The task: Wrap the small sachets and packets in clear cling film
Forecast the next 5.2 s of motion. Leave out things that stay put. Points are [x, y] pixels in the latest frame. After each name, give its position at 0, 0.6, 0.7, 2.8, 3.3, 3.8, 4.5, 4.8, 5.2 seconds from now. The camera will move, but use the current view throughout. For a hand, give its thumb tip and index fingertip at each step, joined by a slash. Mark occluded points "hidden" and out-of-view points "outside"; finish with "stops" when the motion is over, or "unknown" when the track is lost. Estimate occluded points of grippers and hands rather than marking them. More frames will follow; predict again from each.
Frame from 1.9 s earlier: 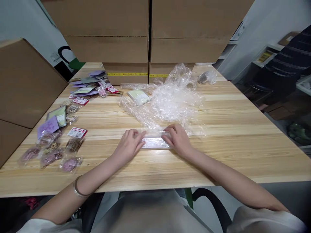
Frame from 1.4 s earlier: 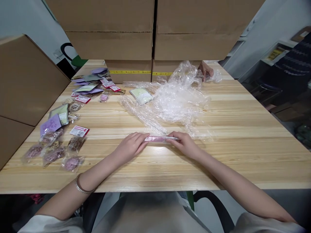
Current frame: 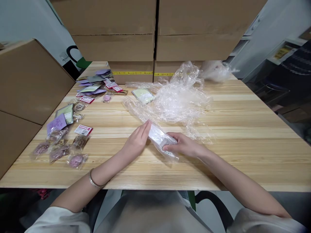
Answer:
film-wrapped pink sachet: [161, 139] [156, 129] [158, 127] [217, 110] hidden hidden hidden hidden hidden
heap of crumpled cling film: [182, 98] [182, 98] [182, 98] [188, 94] [169, 119] [172, 115] [168, 104] [167, 101] [166, 100]
left hand: [144, 135]/[153, 121] [154, 128]/[151, 125] [155, 128]/[151, 122] [196, 108]/[204, 100] [200, 110]/[200, 107] [204, 105]/[205, 100] [151, 128]/[146, 113] [140, 115]/[135, 103] [146, 124]/[148, 120]
right hand: [163, 149]/[160, 143] [166, 136]/[170, 120] [163, 141]/[172, 119] [213, 103]/[212, 104] unknown

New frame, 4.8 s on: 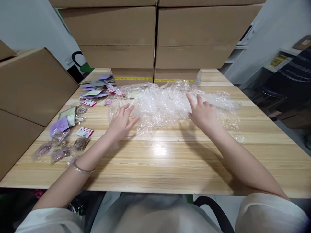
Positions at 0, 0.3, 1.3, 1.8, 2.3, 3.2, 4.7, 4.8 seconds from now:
heap of crumpled cling film: [165, 106] [164, 105] [173, 107] stops
clear cling film sheet: hidden hidden [144, 120] [138, 136] [154, 148] [152, 155] [159, 158] [160, 158]
brown item packet: [81, 144] [81, 144] [81, 144] [81, 144] [81, 144] [81, 144] [171, 151] [171, 150]
left hand: [139, 118]/[136, 107] [145, 127]/[147, 123] [138, 92]/[136, 94] [114, 106]/[113, 114] [129, 119]/[126, 120] [121, 124]/[120, 122] [177, 158]/[171, 155] [175, 157]/[170, 151]
right hand: [182, 111]/[186, 93] [171, 97]/[170, 101] [182, 115]/[186, 80] [186, 139]/[189, 138] [191, 121]/[192, 120] [214, 123]/[189, 133] [190, 132]/[187, 136] [189, 132]/[187, 136]

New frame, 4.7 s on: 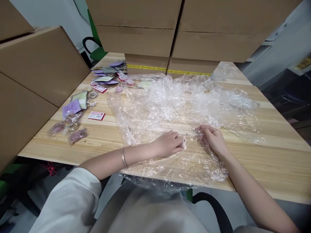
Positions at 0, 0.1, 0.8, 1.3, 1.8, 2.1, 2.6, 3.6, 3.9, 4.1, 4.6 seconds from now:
clear cling film sheet: [168, 148] [168, 147] [167, 148] [167, 149] [166, 149] [167, 146] [166, 140] [166, 145] [166, 148] [165, 144] [167, 146]
brown item packet: [180, 142] [180, 141] [180, 145] [180, 145] [180, 145] [180, 145] [180, 145] [180, 145] [179, 157] [177, 151] [177, 150]
mauve item packet: [78, 135] [78, 135] [84, 135] [177, 147] [176, 151] stops
left hand: [185, 151]/[179, 147] [183, 149]/[178, 143] [94, 133]/[81, 131] [182, 156]/[185, 139] [148, 157]/[155, 150] [141, 171]/[147, 148] [130, 129]/[127, 134] [133, 150]/[143, 144] [124, 140]/[127, 145] [130, 139]/[131, 140] [140, 156]/[152, 152]
right hand: [200, 126]/[197, 130] [200, 127]/[197, 130] [199, 126]/[196, 130] [210, 136]/[218, 121] [192, 180]/[180, 168] [191, 145]/[191, 156] [205, 134]/[205, 142] [201, 160]/[189, 150] [210, 150]/[203, 148] [199, 145]/[205, 150] [198, 162]/[186, 152]

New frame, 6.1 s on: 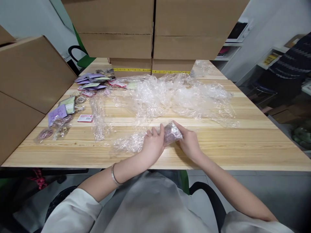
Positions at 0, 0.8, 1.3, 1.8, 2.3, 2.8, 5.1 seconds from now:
clear cling film sheet: [163, 136] [175, 119] [164, 126] [162, 125] [179, 120] hidden [202, 68]
brown item packet: [172, 133] [182, 119] hidden hidden hidden hidden hidden
mauve item packet: [171, 135] [182, 123] hidden hidden hidden hidden hidden
left hand: [161, 142]/[162, 124] [158, 130]/[161, 109] [173, 124]/[171, 119] [171, 121]/[167, 116] [170, 118]/[168, 110] [140, 103]/[146, 106] [129, 112]/[133, 115]
right hand: [176, 135]/[170, 123] [185, 115]/[183, 113] [175, 118]/[166, 118] [179, 119]/[176, 114] [175, 126]/[175, 112] unknown

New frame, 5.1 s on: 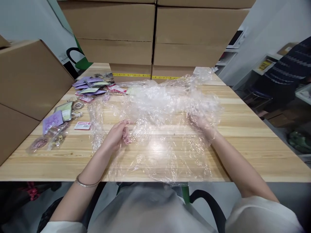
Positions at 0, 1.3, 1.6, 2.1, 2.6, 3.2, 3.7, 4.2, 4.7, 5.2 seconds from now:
oval pink item packet: [38, 144] [38, 144] hidden hidden hidden hidden [152, 159] [156, 155] stops
gold trinket packet: [57, 140] hidden hidden [108, 132] [91, 122] [164, 151] [165, 155] stops
clear cling film sheet: [160, 148] [157, 157] [157, 157] [157, 157] [157, 157] [157, 157] [157, 157] [164, 152] [164, 144] [164, 145]
purple sachet: [52, 122] [54, 119] [52, 123] [50, 132] stops
packet with red and white label: [83, 126] [83, 126] [83, 126] [114, 113] stops
left hand: [129, 120]/[133, 123] [72, 121]/[54, 118] [83, 125]/[74, 122] [113, 131]/[110, 125] [99, 118]/[94, 110] [164, 144]/[169, 136] [148, 162]/[154, 150] [142, 175]/[151, 158] [126, 152]/[131, 150] [126, 141]/[126, 142]
right hand: [187, 111]/[188, 109] [159, 154]/[153, 137] [159, 153]/[153, 137] [160, 152]/[154, 137] [160, 151]/[155, 135] [204, 151]/[195, 141] [199, 189]/[189, 157] [196, 173]/[183, 164] [207, 151]/[206, 153] [204, 142]/[210, 153]

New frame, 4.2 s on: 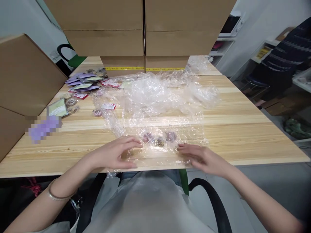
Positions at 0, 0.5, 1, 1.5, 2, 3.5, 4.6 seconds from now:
oval pink item packet: [147, 138] [147, 138] [147, 138] [147, 138] [143, 147] [143, 141] [142, 139]
gold trinket packet: [159, 141] [159, 141] [159, 141] [159, 141] [156, 149] [158, 141] [156, 139]
small pink item packet: [171, 137] [171, 137] [171, 137] [171, 137] [170, 144] [171, 139] [170, 138]
clear cling film sheet: [159, 142] [159, 134] [159, 136] [157, 141] stops
left hand: [137, 164]/[145, 148] [121, 144]/[127, 142] [121, 134]/[122, 135] [120, 155]/[127, 147] [119, 147]/[126, 142] [125, 141]/[125, 142] [124, 139]/[124, 142]
right hand: [190, 159]/[178, 153] [201, 138]/[200, 141] [199, 131]/[204, 141] [197, 155]/[197, 137] [201, 144]/[192, 142] [194, 137]/[196, 135] [194, 130]/[195, 128]

